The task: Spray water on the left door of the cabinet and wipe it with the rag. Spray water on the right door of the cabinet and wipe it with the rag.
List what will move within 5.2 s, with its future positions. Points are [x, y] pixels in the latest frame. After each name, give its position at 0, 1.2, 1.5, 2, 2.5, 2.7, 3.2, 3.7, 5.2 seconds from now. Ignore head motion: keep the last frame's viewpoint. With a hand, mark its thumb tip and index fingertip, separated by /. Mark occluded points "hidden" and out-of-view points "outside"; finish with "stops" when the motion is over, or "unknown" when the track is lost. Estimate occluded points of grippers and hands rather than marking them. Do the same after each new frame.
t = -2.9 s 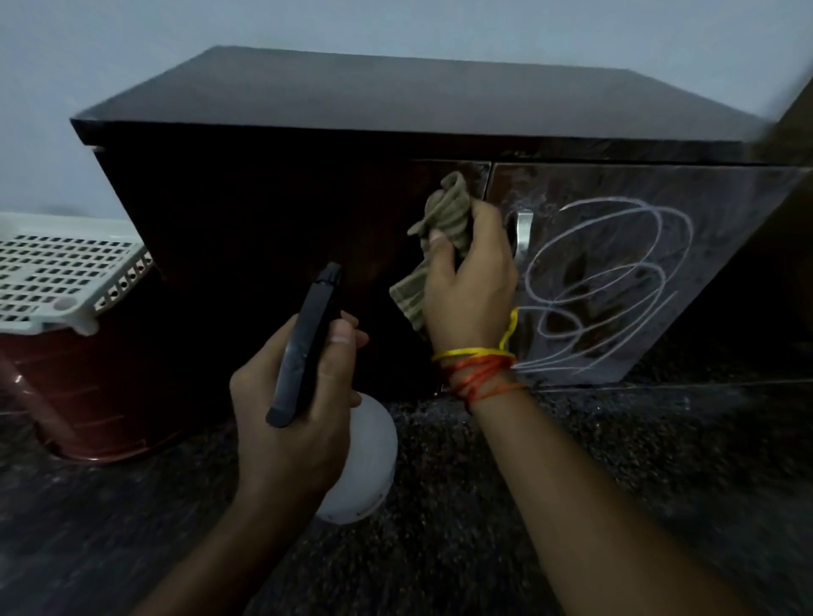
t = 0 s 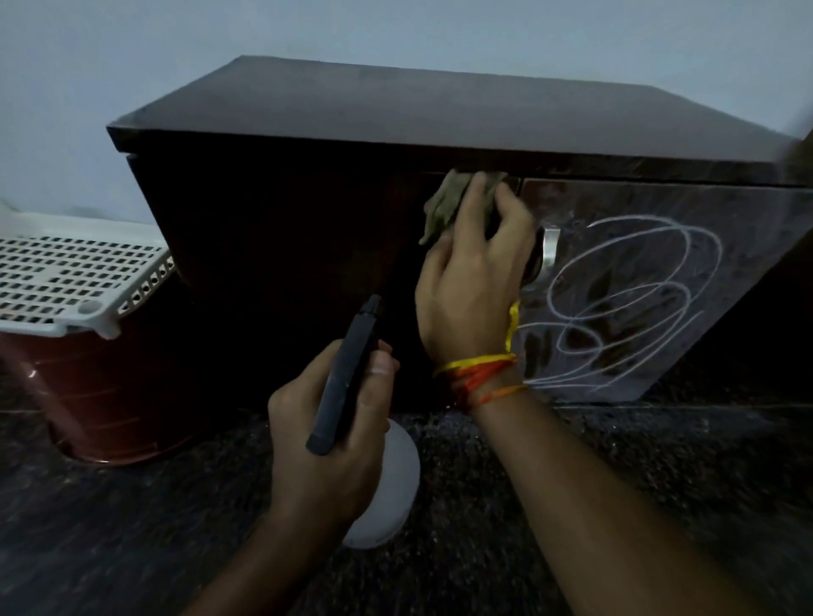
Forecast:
white spray bottle with black trigger head: [394, 480] [609, 486] [648, 487] [659, 470] [716, 477] [742, 480] [692, 565] [589, 602] [565, 452]
olive striped rag: [453, 206] [656, 299] [691, 291] [695, 299] [748, 341] [769, 350] [779, 371] [712, 368] [578, 262]
left hand: [383, 347]/[398, 354] [588, 344]/[586, 372] [632, 337]/[628, 370] [658, 313]/[631, 356] [714, 331]/[698, 376] [748, 327]/[734, 376] [703, 419]/[696, 466] [610, 454]/[589, 495] [558, 333]/[559, 346]
right hand: [464, 229]/[492, 177] [676, 318]/[684, 265] [714, 307]/[725, 254] [717, 314]/[727, 265] [764, 359]/[780, 315] [785, 373]/[798, 329] [805, 382]/outside [740, 375]/[745, 332] [572, 294]/[593, 240]

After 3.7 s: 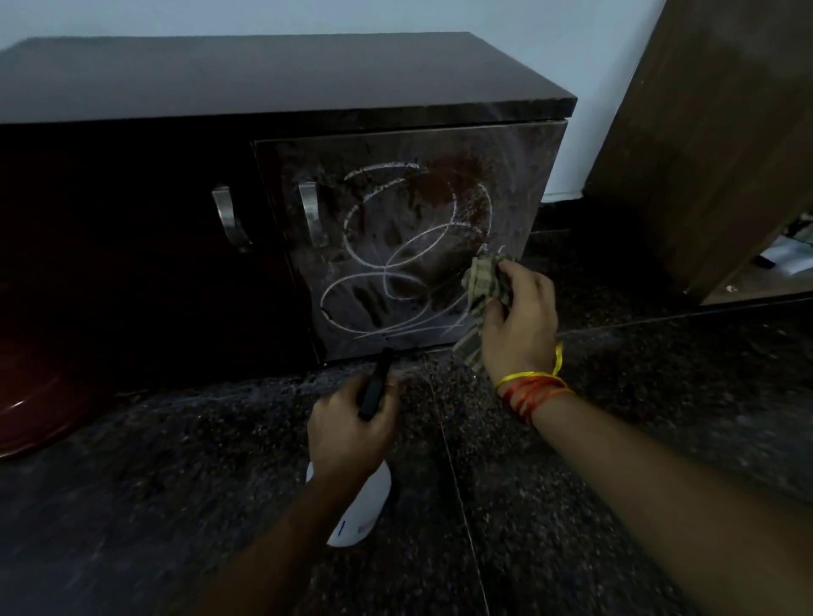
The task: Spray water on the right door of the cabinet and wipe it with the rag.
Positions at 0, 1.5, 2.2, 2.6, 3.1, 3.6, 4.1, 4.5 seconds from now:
white spray bottle with black trigger head: [363, 502] [304, 381] [280, 329] [284, 330] [266, 333] [261, 349] [257, 353] [268, 348]
olive striped rag: [480, 295] [361, 213] [337, 170] [340, 143] [300, 145] [296, 158] [344, 156] [376, 179]
left hand: [394, 381]/[380, 418] [298, 280]/[304, 291] [254, 208]/[273, 226] [255, 209]/[270, 227] [240, 211]/[259, 235] [229, 226]/[254, 260] [236, 238]/[259, 258] [259, 241]/[278, 243]
right hand: [499, 297]/[503, 259] [366, 244]/[364, 191] [329, 207]/[325, 143] [328, 183]/[325, 104] [302, 184]/[269, 121] [309, 196]/[269, 140] [358, 193]/[319, 130] [382, 212]/[358, 148]

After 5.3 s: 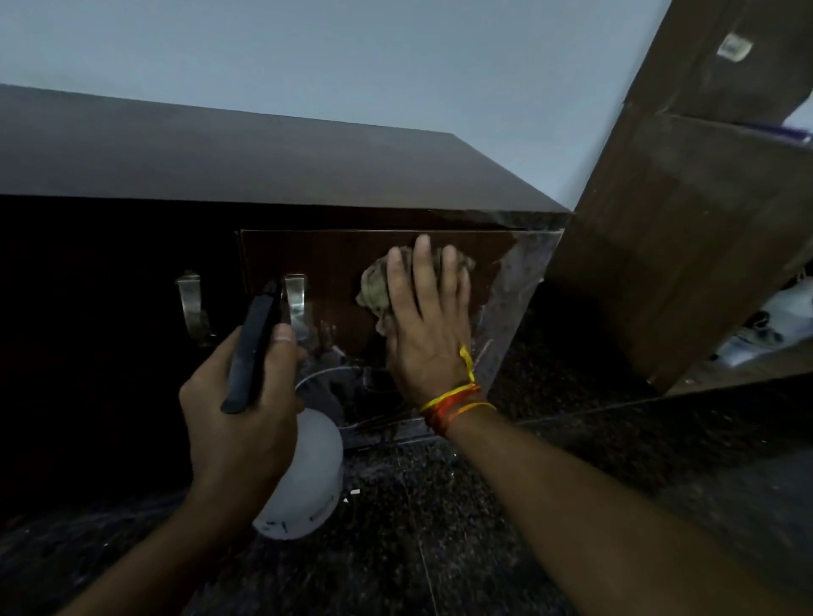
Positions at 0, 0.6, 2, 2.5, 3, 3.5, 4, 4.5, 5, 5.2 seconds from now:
white spray bottle with black trigger head: [311, 472] [341, 464] [221, 508] [190, 533] [160, 563] [130, 584] [137, 588] [151, 574] [148, 590] [160, 590]
olive striped rag: [399, 279] [500, 239] [359, 268] [326, 320] [273, 312] [273, 312] [287, 365] [289, 365] [287, 395] [276, 374]
left hand: [280, 331]/[298, 350] [321, 325]/[331, 347] [192, 361]/[212, 390] [187, 369]/[208, 386] [152, 379]/[177, 399] [147, 396]/[170, 405] [160, 401]/[176, 398] [163, 394]/[182, 409] [172, 416]/[189, 425] [181, 423]/[200, 430]
right hand: [393, 309]/[397, 247] [492, 261]/[533, 198] [344, 304]/[378, 235] [330, 336]/[336, 318] [280, 339]/[281, 315] [283, 342]/[281, 330] [311, 382]/[300, 348] [295, 397]/[298, 358] [309, 405]/[296, 376] [302, 389]/[293, 358]

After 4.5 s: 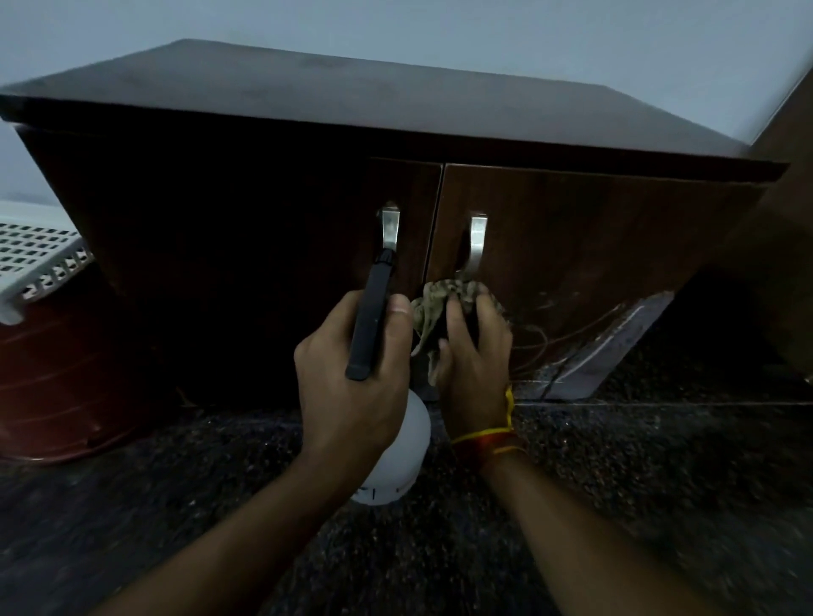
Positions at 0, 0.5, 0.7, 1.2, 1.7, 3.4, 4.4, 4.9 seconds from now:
white spray bottle with black trigger head: [403, 447] [400, 459] [401, 464] [388, 469] [387, 448] [389, 452] [452, 446] [462, 450]
olive striped rag: [441, 307] [435, 336] [431, 314] [443, 338] [425, 370] [426, 401] [478, 361] [502, 353]
left hand: [409, 299]/[416, 317] [412, 320]/[423, 331] [411, 330]/[422, 340] [393, 338]/[400, 353] [389, 335]/[392, 350] [393, 339]/[397, 354] [456, 328]/[464, 336] [465, 326]/[461, 343]
right hand: [444, 339]/[451, 302] [454, 348]/[445, 319] [452, 331]/[450, 301] [462, 345]/[471, 322] [448, 366]/[463, 362] [458, 393]/[470, 390] [502, 359]/[508, 335] [529, 350]/[529, 329]

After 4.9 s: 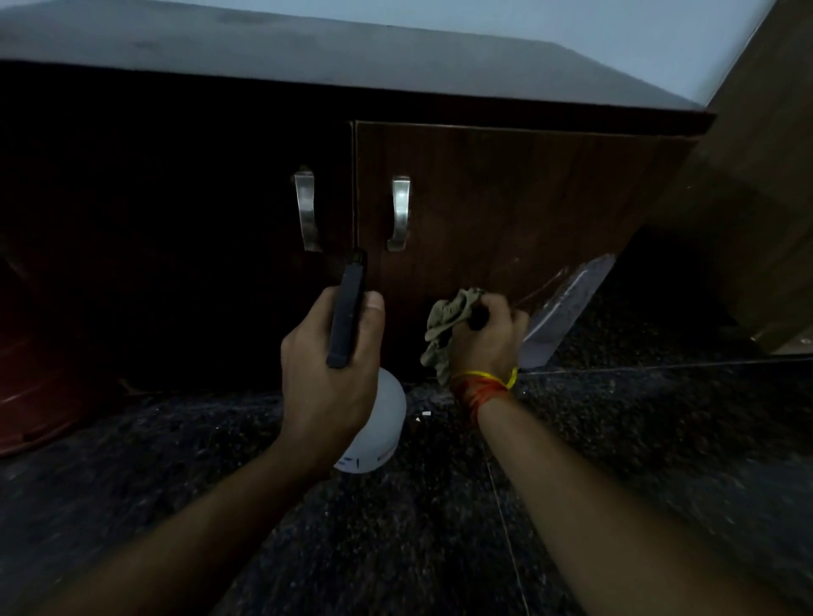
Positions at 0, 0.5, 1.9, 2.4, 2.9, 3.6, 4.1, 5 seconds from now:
white spray bottle with black trigger head: [380, 420] [398, 421] [392, 424] [393, 428] [411, 427] [433, 432] [442, 413] [449, 416]
olive striped rag: [448, 324] [472, 319] hidden [494, 367] [515, 352] [583, 268] [593, 257] [575, 307]
left hand: [380, 293]/[382, 312] [399, 294]/[406, 307] [393, 314]/[402, 321] [391, 313]/[395, 327] [416, 314]/[418, 323] [439, 326]/[450, 330] [440, 294]/[440, 314] [451, 296]/[444, 320]
right hand: [474, 320]/[475, 298] [495, 316]/[494, 292] unknown

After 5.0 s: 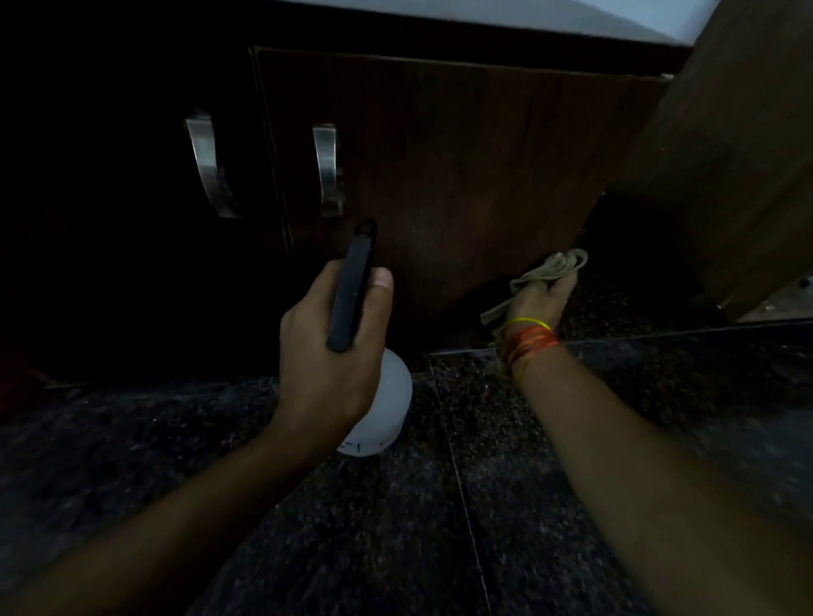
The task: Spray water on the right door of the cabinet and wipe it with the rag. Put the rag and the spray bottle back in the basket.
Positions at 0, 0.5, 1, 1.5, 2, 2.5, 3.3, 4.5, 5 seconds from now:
white spray bottle with black trigger head: [384, 404] [374, 417] [325, 434] [256, 436] [196, 458] [127, 469] [72, 479] hidden hidden
olive striped rag: [540, 278] [488, 337] [440, 267] [437, 177] [367, 104] [373, 160] [315, 290] [81, 224] hidden
left hand: [382, 267]/[382, 295] [379, 285]/[383, 297] [327, 292]/[337, 307] [249, 283]/[268, 300] [198, 288]/[222, 291] [111, 295]/[145, 310] [58, 303]/[81, 331] unknown
right hand: [544, 273]/[570, 248] [488, 327]/[481, 324] [432, 257]/[428, 270] [409, 224]/[414, 133] [323, 170]/[306, 61] [337, 205]/[362, 122] [304, 305]/[362, 272] [95, 197]/[145, 175] unknown

